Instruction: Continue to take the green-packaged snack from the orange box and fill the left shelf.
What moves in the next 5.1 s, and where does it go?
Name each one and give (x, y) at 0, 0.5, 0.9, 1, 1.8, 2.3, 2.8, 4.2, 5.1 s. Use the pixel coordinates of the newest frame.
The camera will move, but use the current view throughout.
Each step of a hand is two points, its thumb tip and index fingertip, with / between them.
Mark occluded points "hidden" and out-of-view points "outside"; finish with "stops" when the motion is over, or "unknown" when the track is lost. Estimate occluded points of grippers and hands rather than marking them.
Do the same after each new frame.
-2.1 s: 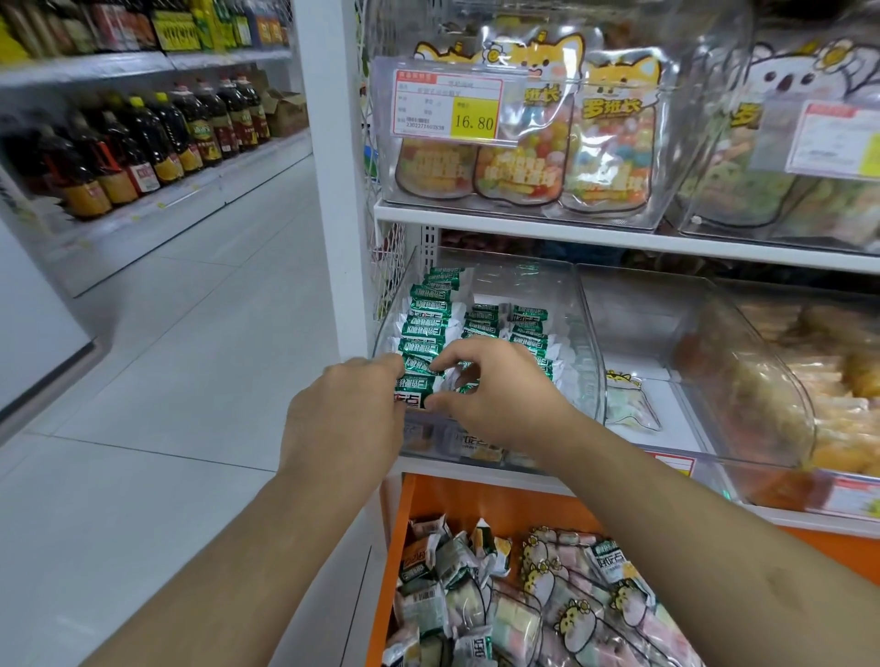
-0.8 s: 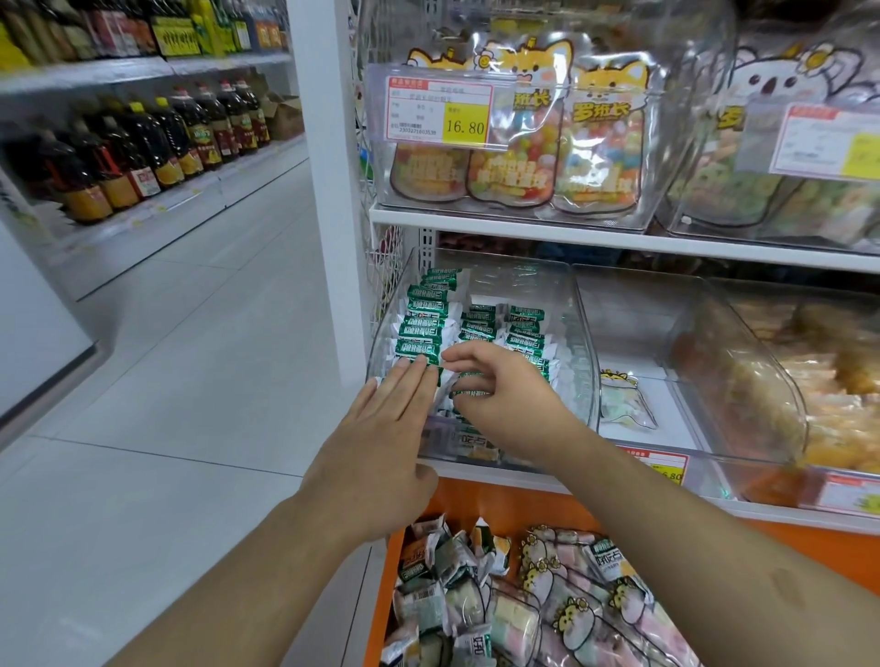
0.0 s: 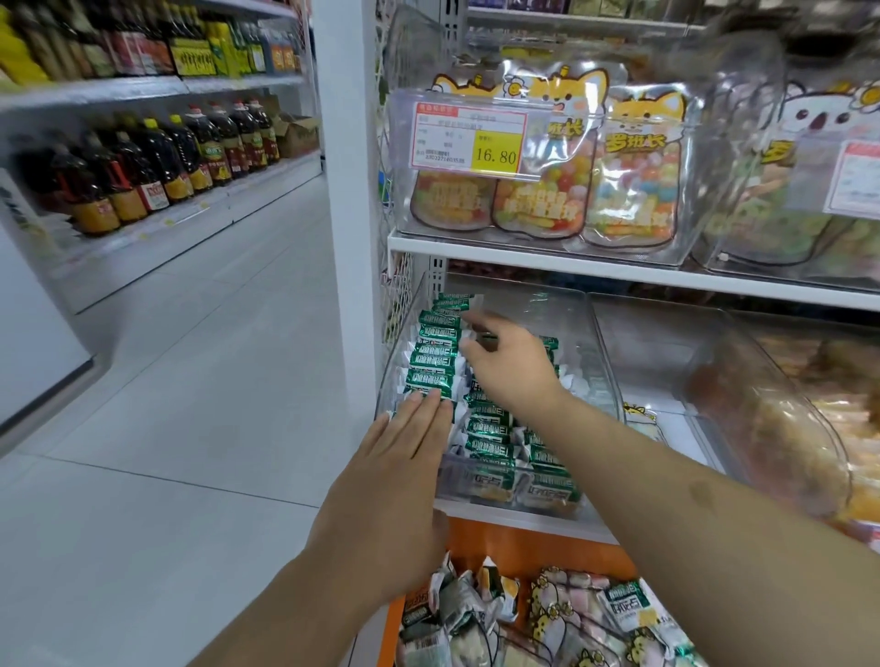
left hand: (438, 486)/(444, 378) (436, 477)/(443, 373) (435, 469)/(445, 370) (436, 470)/(446, 371) (438, 472)/(445, 368) (429, 469)/(445, 366) (430, 475)/(443, 372) outside/(453, 642) outside/(490, 645)
right hand: (471, 335)/(464, 310) (456, 331)/(438, 318) (460, 335)/(441, 322) (457, 337)/(441, 322) (437, 340)/(436, 311) (437, 328)/(451, 295) (438, 334)/(458, 308) outside/(614, 660) (637, 641)/(636, 608)

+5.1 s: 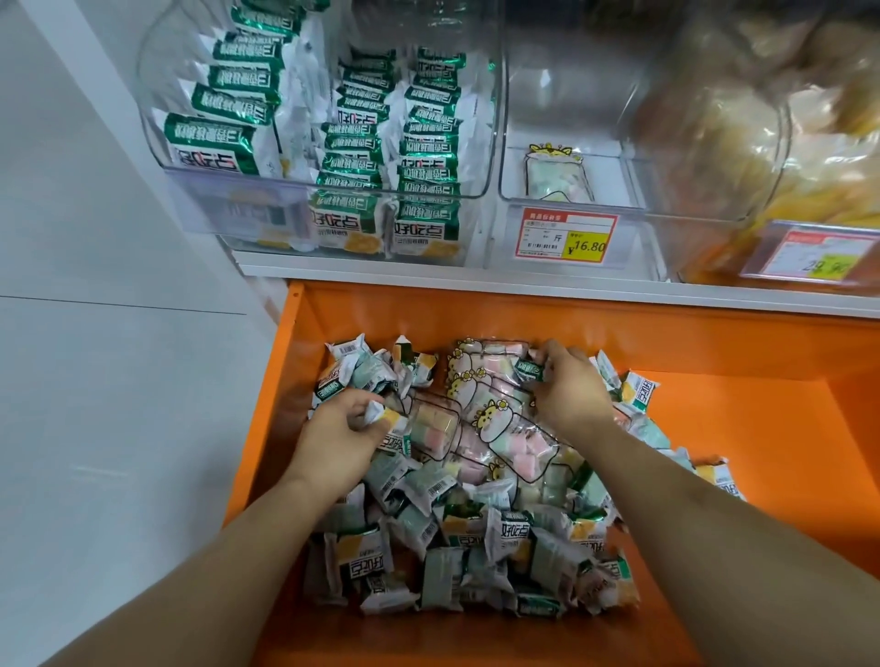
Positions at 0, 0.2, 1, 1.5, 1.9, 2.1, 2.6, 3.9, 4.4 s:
green and white snack packet: (386, 424) (403, 424) (460, 391) (388, 406) (364, 429) (368, 431) (382, 362) (437, 254) (419, 207)
green and white snack packet: (529, 371) (513, 368) (504, 450) (421, 428) (385, 455) (386, 455) (408, 382) (438, 281) (424, 245)
green and white snack packet: hidden hidden hidden hidden (428, 488) (422, 489) (493, 410) (441, 330) (424, 305)
left hand: (388, 418)/(388, 400) (397, 414)/(396, 394) (431, 390)/(467, 397) (436, 438)/(410, 413) (390, 454)/(357, 406) (387, 450)/(358, 414) (418, 383)/(386, 370) (459, 385)/(435, 232) (425, 360)/(423, 212)
right hand: (537, 387)/(540, 362) (518, 372)/(526, 355) (535, 450)/(540, 388) (485, 399)/(485, 389) (431, 512)/(429, 448) (423, 524)/(420, 450) (510, 405)/(485, 390) (446, 338)/(448, 225) (408, 373)/(445, 244)

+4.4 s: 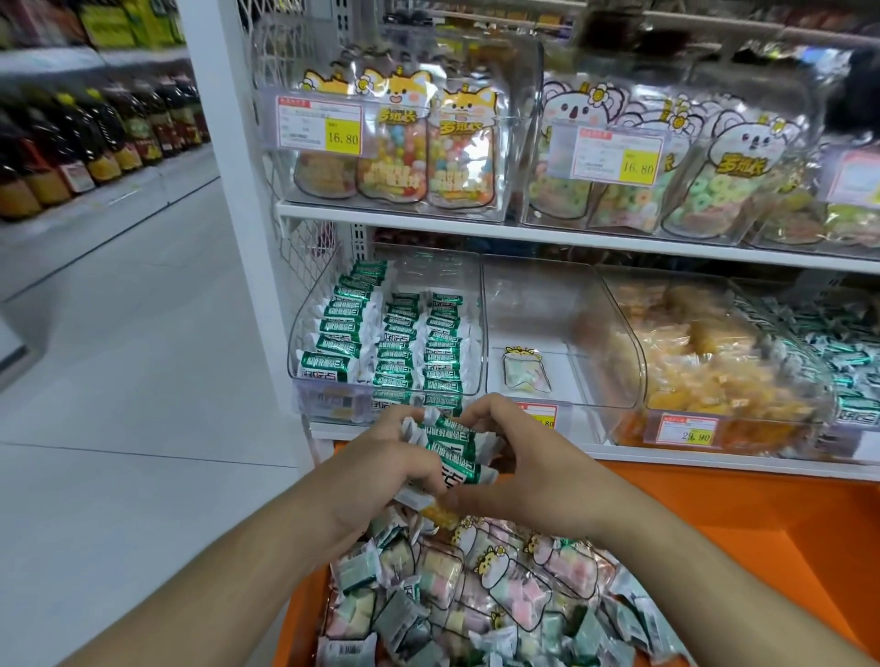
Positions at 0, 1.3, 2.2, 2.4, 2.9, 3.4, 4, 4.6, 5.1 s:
green and white snack packet: (451, 425) (410, 270) (413, 273) (414, 274) (412, 274) (412, 277) (412, 277) hidden hidden
green and white snack packet: (451, 437) (407, 278) (409, 285) (410, 287) (409, 283) (407, 289) (407, 289) hidden hidden
green and white snack packet: (450, 465) (404, 294) (405, 298) (405, 299) (406, 296) (405, 303) stops
green and white snack packet: hidden hidden hidden hidden hidden (510, 504) (571, 528) (553, 527) (528, 531)
left hand: (454, 492)/(446, 413) (352, 349)/(343, 299) (350, 353)/(344, 307) (349, 351)/(343, 305) (350, 352)/(344, 301) (383, 373)/(385, 323) (479, 572)/(470, 547) (492, 573)/(492, 561) (512, 555)/(493, 548)
right hand: (442, 501)/(459, 433) (411, 316)/(412, 272) (401, 305)/(407, 262) (397, 308)/(409, 262) (394, 309)/(418, 254) (404, 333)/(424, 297) (576, 552)/(579, 538) (551, 541)/(565, 524) (525, 546)/(541, 520)

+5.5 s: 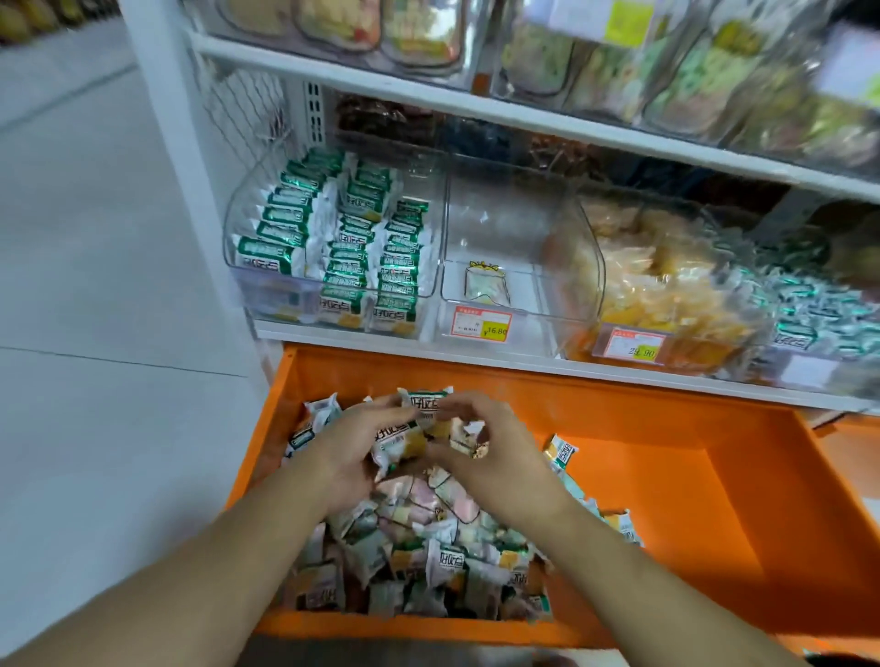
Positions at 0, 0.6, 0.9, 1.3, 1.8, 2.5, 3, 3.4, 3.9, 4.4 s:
green and white snack packet: (426, 410) (435, 417) (402, 412) (390, 427) (392, 452) (377, 409) (381, 392) (432, 354) (392, 294) (357, 175)
green and white snack packet: (396, 446) (341, 431) (367, 411) hidden hidden hidden hidden hidden hidden hidden
green and white snack packet: (445, 564) (445, 564) (445, 564) (445, 564) (441, 562) (471, 412) (433, 388) (416, 384) (384, 334) (356, 211)
left hand: (429, 411)/(423, 397) (389, 362)/(384, 397) (405, 332)/(426, 389) (411, 427)/(395, 418) (409, 451)/(395, 442) (399, 401)/(368, 405) (419, 345)/(443, 365) (417, 409)/(425, 379) (352, 349)/(376, 295) (300, 197)/(301, 152)
right hand: (427, 448)/(439, 405) (443, 422)/(454, 391) (409, 415)/(424, 386) (434, 418)/(438, 409) (453, 569)/(438, 533) (476, 406)/(490, 403) (441, 371)/(430, 356) (424, 369)/(425, 354) (360, 357)/(374, 285) (340, 227)/(368, 175)

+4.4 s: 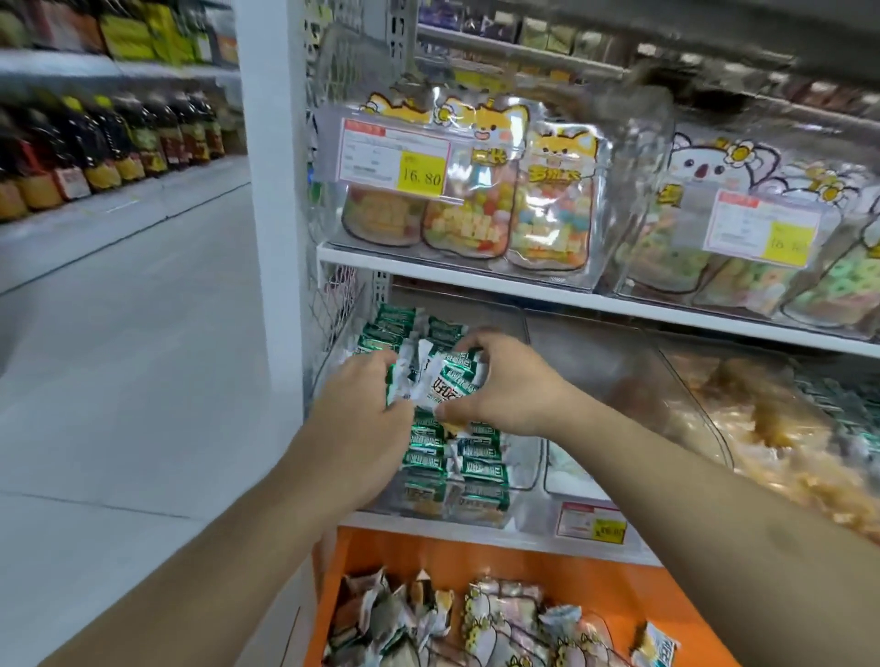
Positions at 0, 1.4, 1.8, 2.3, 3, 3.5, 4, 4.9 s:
left hand: (400, 390)/(399, 337) (399, 407)/(398, 361) (399, 406)/(400, 367) (401, 405)/(400, 368) (398, 407)/(399, 371) (399, 416)/(411, 369) (466, 502)/(476, 443) outside
right hand: (432, 410)/(455, 346) (424, 401)/(422, 346) (416, 403)/(461, 309) (419, 400)/(446, 315) (423, 398)/(460, 315) (425, 402)/(462, 315) (497, 499)/(508, 407) outside

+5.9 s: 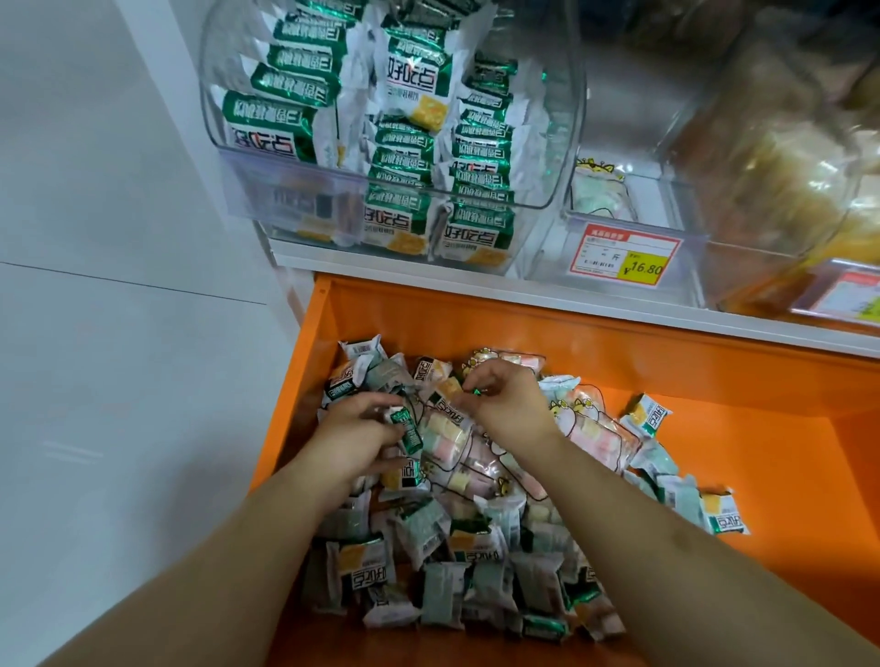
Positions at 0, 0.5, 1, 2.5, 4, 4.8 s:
green and white snack packet: (403, 429) (438, 396) (431, 438) (417, 412) (489, 324) (551, 235)
green and white snack packet: (447, 399) (499, 393) (538, 436) (431, 446) (510, 334) (567, 255)
green and white snack packet: hidden hidden hidden (503, 490) (547, 357) (576, 307)
left hand: (404, 433)/(408, 402) (437, 382)/(451, 376) (488, 371)/(485, 398) (470, 427)/(415, 383) (535, 460)/(537, 319) (685, 360)/(523, 210)
right hand: (449, 392)/(465, 388) (513, 399)/(493, 354) (585, 469)/(597, 402) (518, 491)/(529, 462) (546, 398)/(563, 325) (751, 258)/(618, 199)

